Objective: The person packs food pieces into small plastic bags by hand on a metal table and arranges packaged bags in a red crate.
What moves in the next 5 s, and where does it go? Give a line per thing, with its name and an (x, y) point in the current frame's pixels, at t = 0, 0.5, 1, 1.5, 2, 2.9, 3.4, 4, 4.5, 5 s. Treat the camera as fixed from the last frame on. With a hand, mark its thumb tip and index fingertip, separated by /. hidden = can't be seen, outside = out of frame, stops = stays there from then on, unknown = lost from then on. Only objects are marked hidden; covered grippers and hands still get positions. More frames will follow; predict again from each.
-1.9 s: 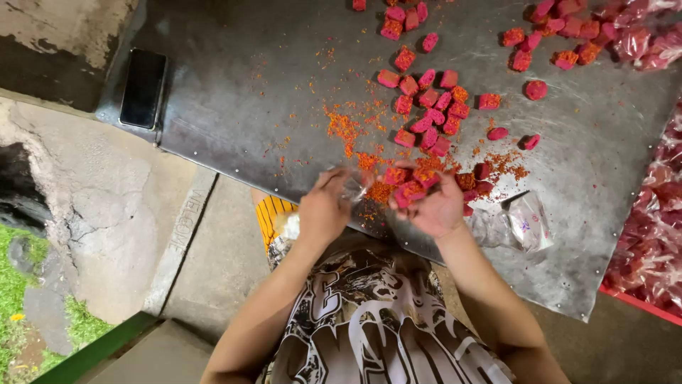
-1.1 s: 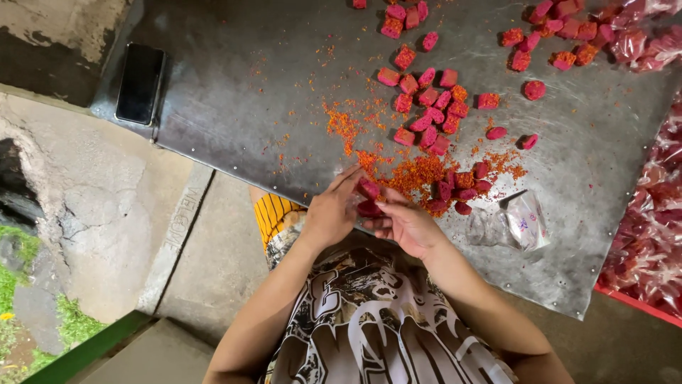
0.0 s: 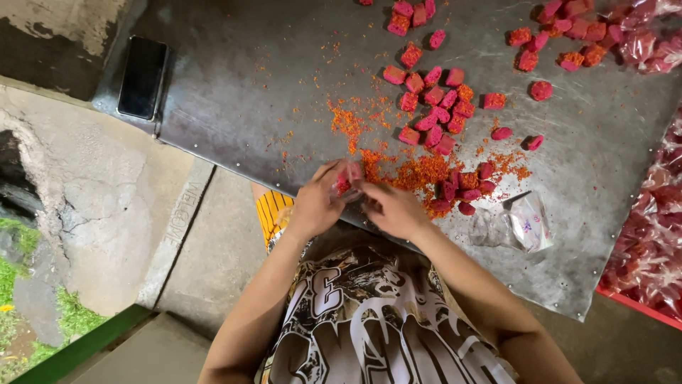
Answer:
small clear plastic bag: (347, 183) (339, 174) (368, 176) (367, 179) (371, 213) (364, 176) (357, 224) (359, 207) (376, 224) (651, 193)
handful of pink food pieces: (343, 185) (338, 174) (371, 188) (367, 184) (377, 221) (364, 170) (356, 227) (367, 229) (375, 230) (651, 193)
left hand: (338, 198)/(345, 160) (330, 187)/(335, 157) (353, 191)/(329, 150) (355, 199)/(362, 187) (362, 225)/(359, 204) (346, 197)/(343, 207) (351, 201)/(352, 200) (346, 201)/(353, 192) (371, 207)/(380, 190) (333, 220)/(339, 197)
right hand: (367, 209)/(356, 184) (351, 208)/(347, 182) (381, 165)/(397, 169) (386, 160)/(387, 156) (379, 210)/(382, 202) (393, 192)/(382, 189) (379, 212)/(378, 213) (361, 194)/(357, 194) (379, 195)/(371, 196) (625, 200)/(623, 185)

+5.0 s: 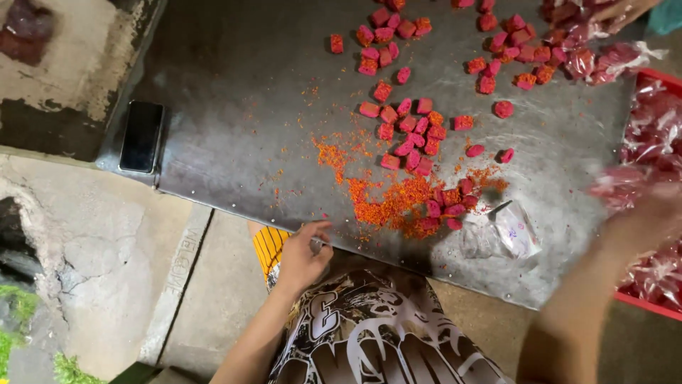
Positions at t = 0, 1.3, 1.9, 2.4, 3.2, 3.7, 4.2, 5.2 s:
left hand: (326, 248)/(329, 226) (330, 215)/(329, 213) (340, 248)/(340, 227) (337, 256)/(334, 246) (343, 250)/(328, 255) (333, 254)/(342, 247) (325, 244)/(329, 217) (324, 251)/(332, 223)
right hand: (601, 195)/(597, 182) (351, 236)/(357, 235) (354, 255)/(358, 244) (357, 233)/(358, 234) (343, 250)/(341, 248) (356, 216)/(349, 202) (348, 262)/(337, 251) (396, 165)/(398, 147)

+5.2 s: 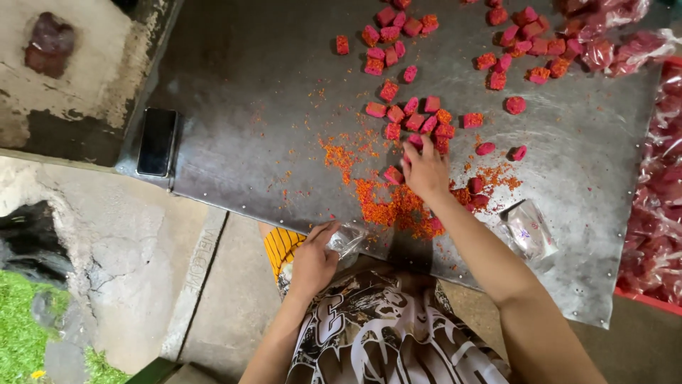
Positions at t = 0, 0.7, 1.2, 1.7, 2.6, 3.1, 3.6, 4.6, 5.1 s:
small clear plastic bag: (347, 239) (355, 220) (362, 211) (349, 212) (365, 244) (360, 233) (376, 242) (345, 242) (358, 257)
handful of pink food pieces: (420, 149) (398, 201) (368, 211) (341, 213) (364, 257) (357, 241) (374, 245) (337, 247) (356, 263)
pink food cube: (393, 175) (393, 175) (393, 175) (348, 194) hidden hidden hidden hidden hidden
left hand: (329, 252)/(337, 223) (344, 218)/(349, 193) (352, 224)/(359, 188) (343, 223)/(343, 188) (348, 244)/(351, 215) (339, 232)/(342, 229) (351, 237)/(349, 247) (325, 207)/(325, 222) (339, 246)/(342, 229)
right hand: (403, 165)/(406, 146) (412, 188)/(385, 183) (388, 200)/(380, 194) (375, 202)/(366, 184) (373, 228)/(390, 222) (369, 207)/(363, 205) (385, 231)/(376, 222) (364, 221)/(358, 217) (340, 235)/(341, 233)

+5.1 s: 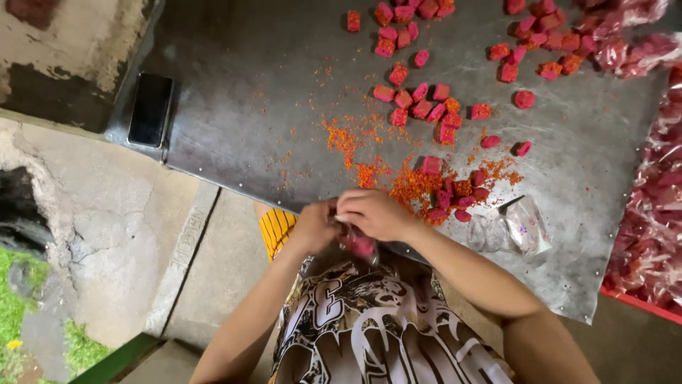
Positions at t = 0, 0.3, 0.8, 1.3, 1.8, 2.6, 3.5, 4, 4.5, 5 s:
small clear plastic bag: (358, 242) (352, 211) (354, 214) (386, 230) hidden hidden hidden hidden hidden hidden
small clear plastic bag: hidden hidden hidden hidden hidden (351, 221) (375, 224) (376, 227) (374, 233) (348, 213)
handful of pink food pieces: (360, 246) (366, 244) (375, 240) (385, 235) hidden hidden hidden hidden hidden hidden
left hand: (339, 230)/(343, 213) (343, 213)/(349, 189) (350, 215)/(356, 209) (381, 222)/(383, 214) (342, 214)/(330, 219) (340, 191)/(338, 206) (353, 238)/(352, 234) (351, 234)/(340, 240) (356, 239)/(353, 239) (339, 225)/(337, 224)
right hand: (343, 218)/(344, 217) (352, 203)/(351, 202) (359, 208)/(361, 206) (397, 203)/(389, 202) (627, 208)/(634, 192) (361, 215)/(357, 216) (398, 214)/(393, 208) (399, 218)/(395, 212) (395, 207)/(392, 204) (369, 204)/(366, 206)

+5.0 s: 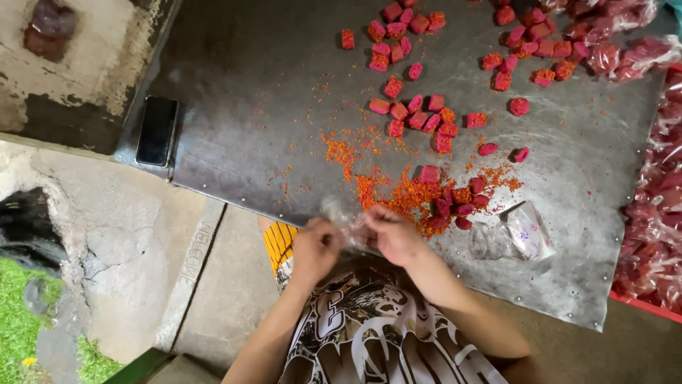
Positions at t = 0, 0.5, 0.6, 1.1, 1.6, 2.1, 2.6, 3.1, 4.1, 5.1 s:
small clear plastic bag: (347, 224) (349, 223) (343, 222) (321, 229) (331, 233) (338, 231) (340, 223) (361, 218) stops
handful of pink food pieces: hidden hidden hidden (442, 127) (443, 146) (457, 153) (449, 168) (373, 216) (360, 230) (362, 225)
pink food cube: (429, 174) (429, 174) (429, 174) (429, 174) (429, 174) (429, 174) (429, 174) (429, 174) (429, 174) (352, 215)
left hand: (339, 236)/(337, 235) (328, 238)/(336, 216) (332, 236)/(335, 209) (304, 235)/(307, 207) (316, 244)/(321, 216) (321, 240)/(327, 212) (322, 234)/(328, 202) (351, 227)/(358, 188) (345, 216)/(343, 201) (341, 228)/(350, 200)
right hand: (367, 214)/(364, 216) (366, 231)/(364, 201) (368, 242)/(349, 231) (429, 128)/(444, 118) (433, 149)/(442, 140) (446, 155)/(454, 145) (463, 149)/(440, 147) (383, 202)/(363, 200) (373, 244)/(374, 235) (375, 246)/(381, 228)

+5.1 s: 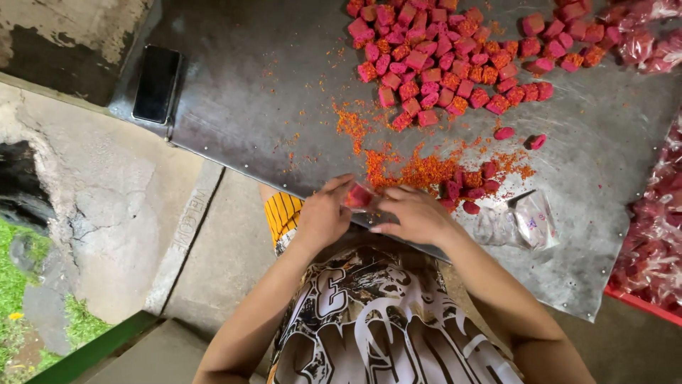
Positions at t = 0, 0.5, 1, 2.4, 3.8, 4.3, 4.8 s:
small clear plastic bag: (360, 203) (361, 200) (367, 206) (380, 260) (361, 237) (419, 198) hidden
handful of pink food pieces: (364, 207) (365, 204) (380, 215) (380, 263) (366, 245) (422, 202) hidden
left hand: (344, 209)/(355, 181) (337, 209)/(358, 193) (353, 210)/(340, 200) (355, 229)/(360, 237) (362, 237)/(358, 227) (365, 224)/(350, 205) (348, 204)/(334, 214)
right hand: (376, 230)/(383, 212) (388, 207)/(384, 206) (381, 208)/(400, 206) (386, 222)/(381, 227) (350, 221)/(354, 222) (427, 179)/(406, 184) (425, 188)/(430, 188)

